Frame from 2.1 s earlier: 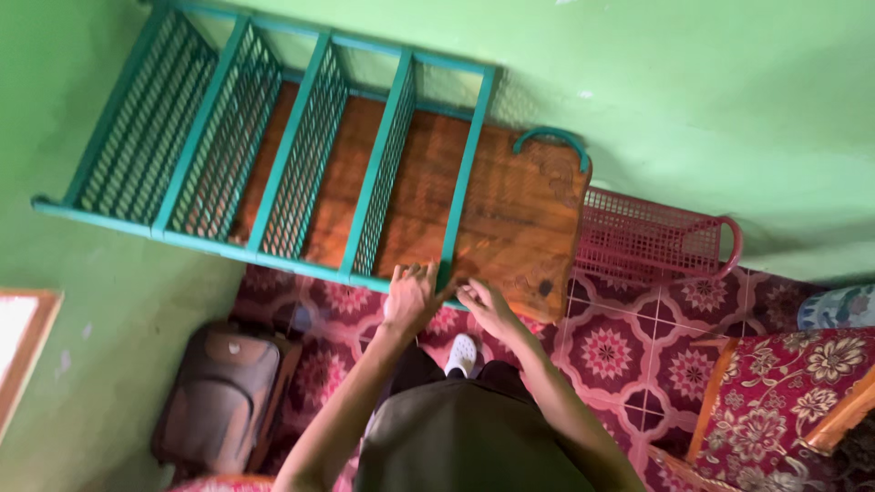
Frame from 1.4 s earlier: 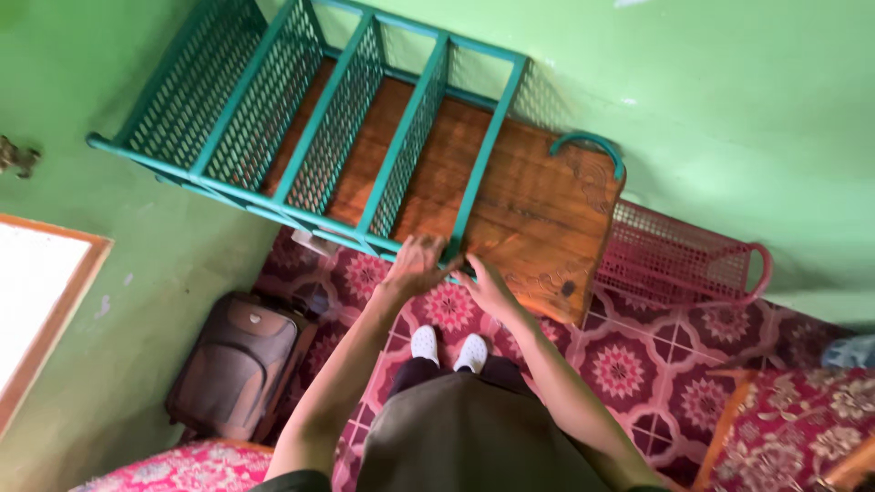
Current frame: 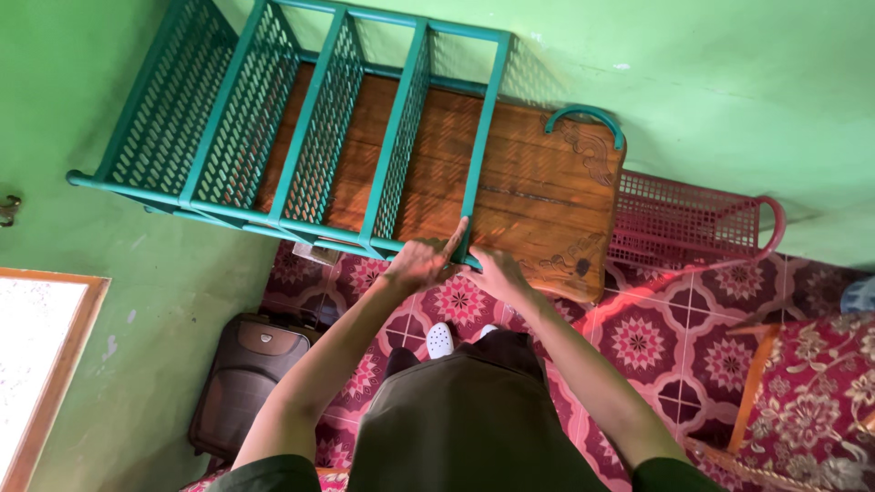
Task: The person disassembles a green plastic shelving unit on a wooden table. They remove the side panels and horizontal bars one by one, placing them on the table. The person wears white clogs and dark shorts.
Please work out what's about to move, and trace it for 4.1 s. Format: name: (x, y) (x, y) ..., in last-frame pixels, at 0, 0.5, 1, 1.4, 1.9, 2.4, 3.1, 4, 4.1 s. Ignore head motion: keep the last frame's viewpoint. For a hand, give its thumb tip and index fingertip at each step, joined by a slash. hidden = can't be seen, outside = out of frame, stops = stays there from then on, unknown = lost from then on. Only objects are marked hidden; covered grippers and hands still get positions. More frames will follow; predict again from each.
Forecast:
green plastic shelving unit: (294, 134) (289, 118) (281, 115) (283, 116) (277, 125) (269, 115) (276, 105) (266, 3) (262, 7)
curved green plastic handle: (473, 261) (476, 250) (478, 246) (485, 251) (527, 253) (576, 220) (607, 185) outside outside
green perforated shelf panel: (483, 139) (479, 129) (467, 127) (472, 134) (493, 158) (513, 162) (531, 149) (562, 65) (554, 69)
left hand: (465, 272)/(458, 218) (469, 260)/(470, 216) (402, 239)/(357, 234) (374, 229)/(367, 221) (389, 225)/(377, 222) (405, 181)/(386, 188) (418, 215)/(391, 210) (427, 33)/(402, 65) (424, 36)/(391, 64)
right hand: (462, 271)/(469, 261) (463, 261)/(473, 244) (464, 259)/(498, 233) (434, 255)/(462, 244) (455, 260)/(506, 242) (483, 266)/(495, 232) (497, 243)/(515, 198) (532, 125)/outside (538, 125)/outside

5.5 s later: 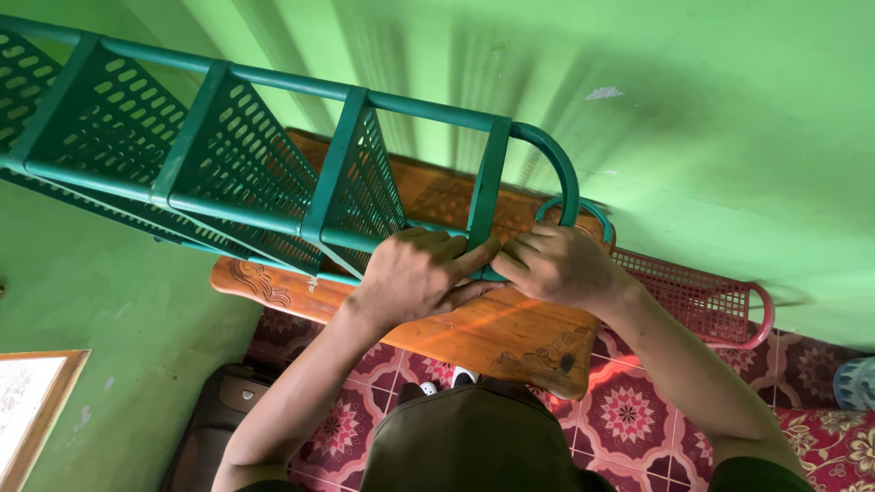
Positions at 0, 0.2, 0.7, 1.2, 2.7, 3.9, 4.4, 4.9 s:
green plastic shelving unit: (212, 167) (209, 169) (215, 175) (261, 206) stops
curved green plastic handle: (567, 178) (572, 185) (553, 254) (528, 341) (580, 221) (576, 205) stops
green perforated shelf panel: (485, 191) (485, 192) (483, 195) (462, 236) stops
left hand: (497, 288)/(496, 236) (501, 292)/(494, 242) (501, 296)/(493, 239) (497, 365)/(503, 340) (531, 249)/(525, 238) (529, 239)/(529, 235) (551, 292)/(546, 310) (490, 342)/(470, 342)
right hand: (507, 260)/(517, 261) (508, 261)/(523, 268) (510, 287)/(529, 278) (565, 318)/(553, 313) (612, 267)/(618, 258) (607, 253)/(603, 262) (589, 290)/(589, 292) (516, 316)/(516, 295)

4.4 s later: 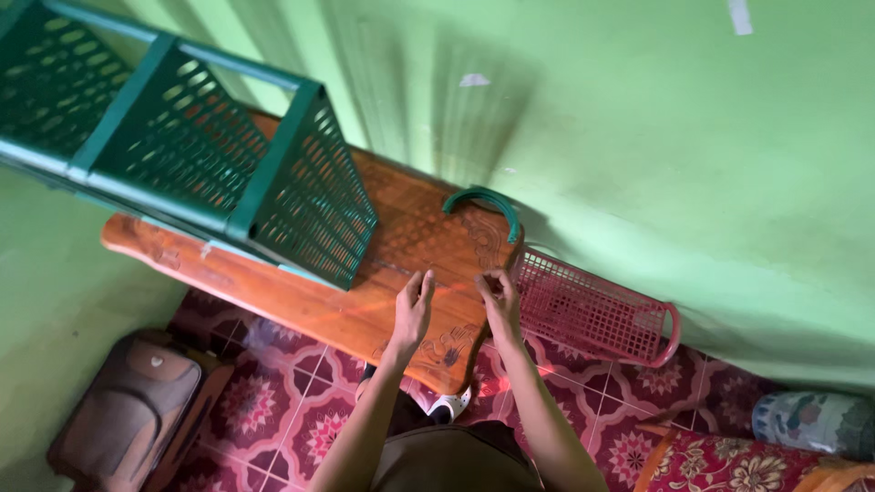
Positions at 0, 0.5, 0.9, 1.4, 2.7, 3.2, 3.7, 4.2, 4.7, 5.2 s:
green plastic shelving unit: (130, 137) (130, 137) (41, 115) (62, 95) (65, 91) (55, 76) (63, 86) (53, 92) (59, 126) (49, 128)
green perforated shelf panel: (314, 191) (314, 191) (318, 150) (344, 133) (356, 148) (328, 158) (354, 180) (354, 179) (357, 205) (344, 243)
left hand: (432, 274)/(429, 293) (306, 301)/(277, 297) (243, 227)/(217, 174) (284, 220)/(233, 209) (286, 230)/(267, 184) (260, 198)/(263, 171) (313, 81)/(308, 40) (305, 73)/(299, 58) (298, 97)/(287, 75) (279, 152)/(271, 122)
right hand: (475, 277)/(478, 280) (369, 288)/(376, 268) (258, 238)/(246, 177) (258, 218)/(277, 183) (297, 217)/(298, 204) (263, 209)/(278, 131) (321, 101)/(361, 70) (319, 93)/(339, 71) (322, 130)/(344, 92) (302, 187)/(332, 137)

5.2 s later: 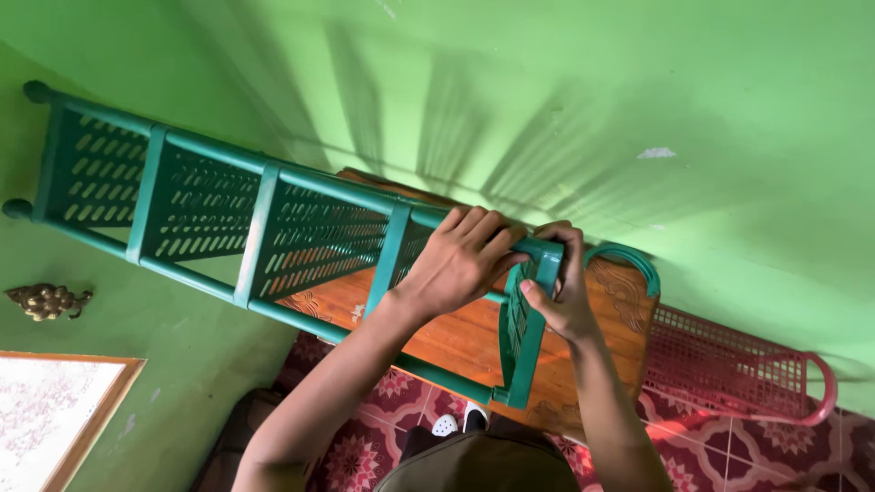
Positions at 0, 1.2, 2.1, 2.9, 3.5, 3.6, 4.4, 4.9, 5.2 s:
green plastic shelving unit: (267, 225) (244, 325) (309, 318) (329, 304) (306, 311) (307, 312) (316, 274) (314, 277) (305, 280)
green perforated shelf panel: (524, 321) (479, 386) (503, 368) (510, 334) (494, 338) (492, 344) (496, 313) (493, 334) (496, 332)
left hand: (524, 257)/(518, 232) (484, 432)/(461, 387) (472, 452)/(460, 424) (475, 442)/(459, 410) (465, 457)/(441, 417) (458, 447)/(436, 412) (425, 311)/(410, 296) (412, 328)/(412, 318) (407, 331)/(403, 327)
right hand: (525, 281)/(545, 234) (477, 420)/(492, 378) (464, 450)/(472, 428) (473, 429)/(474, 415) (460, 444)/(465, 424) (457, 451)/(462, 423) (488, 317)/(499, 312) (492, 348)/(497, 337) (488, 353)/(496, 341)

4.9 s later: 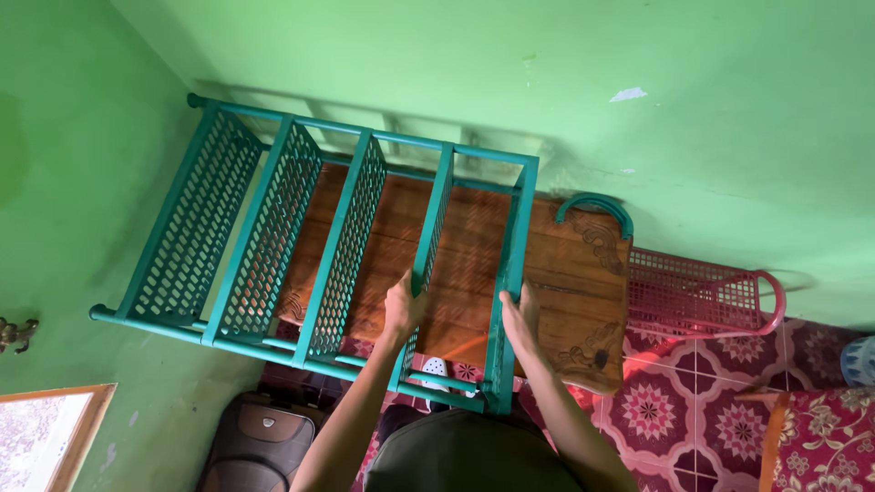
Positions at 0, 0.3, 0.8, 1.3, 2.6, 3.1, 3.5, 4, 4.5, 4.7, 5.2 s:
green plastic shelving unit: (314, 243) (309, 245) (307, 217) (314, 192) (291, 224) (280, 209) (278, 206) (267, 203) (273, 205) (279, 206) (272, 200)
green perforated shelf panel: (510, 273) (517, 267) (552, 240) (575, 224) (570, 242) (546, 253) (547, 258) (548, 265) (557, 234) (566, 227) (564, 220)
left hand: (421, 285)/(419, 276) (419, 287)/(414, 284) (435, 286)/(429, 285) (453, 284)/(440, 284) (445, 299)/(441, 310) (420, 294)/(419, 300) (428, 306)/(393, 276) (494, 343)/(475, 324) (558, 326)/(515, 285) (559, 328)/(506, 291) (547, 327)/(489, 304)
right hand: (504, 292)/(507, 282) (505, 295)/(510, 283) (526, 294)/(539, 270) (540, 297)/(565, 280) (529, 308)/(543, 291) (487, 319)/(513, 302) (491, 328)/(513, 315) (512, 343)/(591, 315) (537, 306)/(533, 284) (539, 312)/(543, 296) (536, 311)/(545, 297)

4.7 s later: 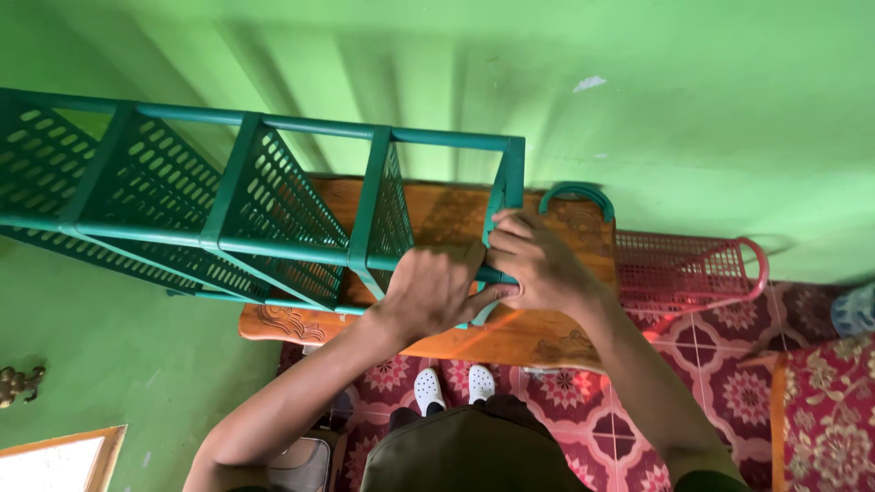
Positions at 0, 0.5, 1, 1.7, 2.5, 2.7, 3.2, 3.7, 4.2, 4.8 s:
green plastic shelving unit: (239, 212) (233, 208) (231, 204) (243, 206) (238, 194) (239, 189) (246, 191) (241, 201) (244, 206) (256, 205)
green perforated shelf panel: (505, 198) (504, 193) (506, 193) (513, 225) (501, 226) (502, 223) (519, 230) (552, 242) (549, 242) (576, 239)
left hand: (513, 292)/(464, 266) (505, 294)/(452, 281) (521, 290)/(465, 273) (512, 207)/(484, 184) (512, 148)/(487, 172) (506, 150)/(462, 168) (522, 161)/(471, 170) (507, 169)/(469, 172) (513, 172)/(471, 151) (590, 247)/(560, 187)
right hand: (497, 281)/(497, 266) (496, 281)/(500, 267) (509, 279)/(501, 260) (533, 207)/(543, 161) (483, 179)/(477, 152) (483, 168)/(482, 154) (506, 174)/(513, 167) (562, 158)/(556, 167) (563, 162)/(557, 168) (610, 164)/(609, 167)

